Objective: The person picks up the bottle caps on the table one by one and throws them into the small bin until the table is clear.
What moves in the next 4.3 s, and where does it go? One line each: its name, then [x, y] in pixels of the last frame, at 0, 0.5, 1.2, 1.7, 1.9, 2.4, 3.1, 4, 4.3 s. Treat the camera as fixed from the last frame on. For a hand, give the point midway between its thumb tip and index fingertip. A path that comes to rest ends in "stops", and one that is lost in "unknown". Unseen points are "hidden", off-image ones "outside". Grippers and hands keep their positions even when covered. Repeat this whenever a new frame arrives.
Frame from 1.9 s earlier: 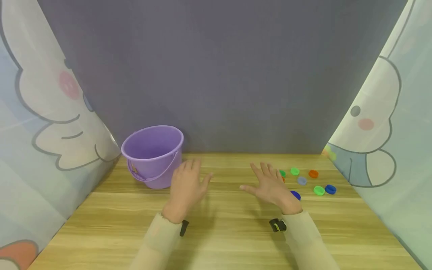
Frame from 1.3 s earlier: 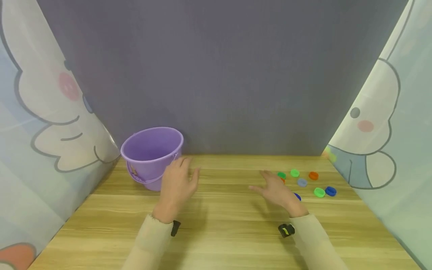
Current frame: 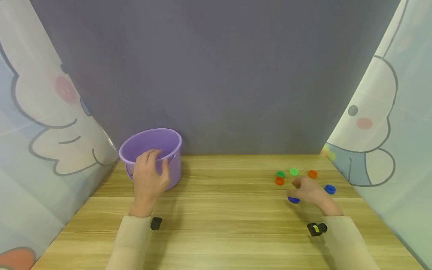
purple plastic bucket: [151, 158] [151, 158] [152, 157] [152, 157] [153, 158] [153, 158] [154, 158] [158, 161] [162, 161]
dark blue bottle cap: [294, 200] [292, 195] [292, 196] [293, 196] [292, 196] [291, 194] [291, 193] [288, 191] [287, 189]
left hand: [159, 158] [160, 158] [162, 159] [161, 161] [162, 161] [162, 162] [162, 163] [163, 166] [166, 166]
right hand: [293, 192] [296, 200] [296, 202] [297, 202] [297, 202] [296, 199] [296, 198] [291, 195] [289, 193]

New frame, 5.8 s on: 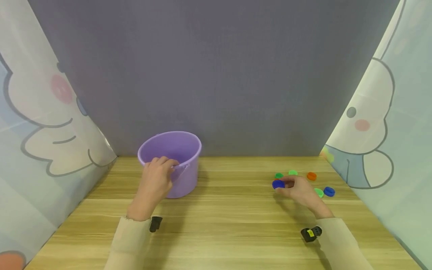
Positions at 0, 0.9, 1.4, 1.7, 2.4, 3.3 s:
purple plastic bucket: [171, 163] [175, 163] [179, 164] [179, 164] [184, 165] [189, 166]
dark blue bottle cap: [278, 184] [275, 181] [274, 180] [273, 180] stops
left hand: [171, 170] [176, 171] [179, 173] [180, 172] [183, 174] [186, 175]
right hand: [280, 188] [277, 185] [276, 184] [275, 183] stops

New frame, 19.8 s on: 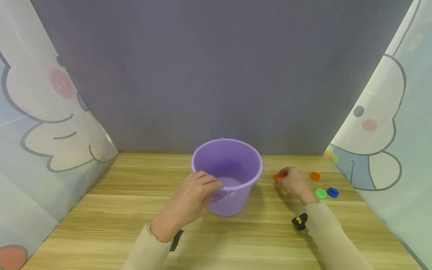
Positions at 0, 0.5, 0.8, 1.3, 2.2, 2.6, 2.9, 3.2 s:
orange bottle cap: [278, 176] [275, 175] [273, 173] [270, 170] [268, 166] [269, 163] [269, 161] [269, 159]
right hand: [280, 180] [277, 178] [274, 175] [271, 172] [268, 167] [271, 164] [271, 162] [271, 160]

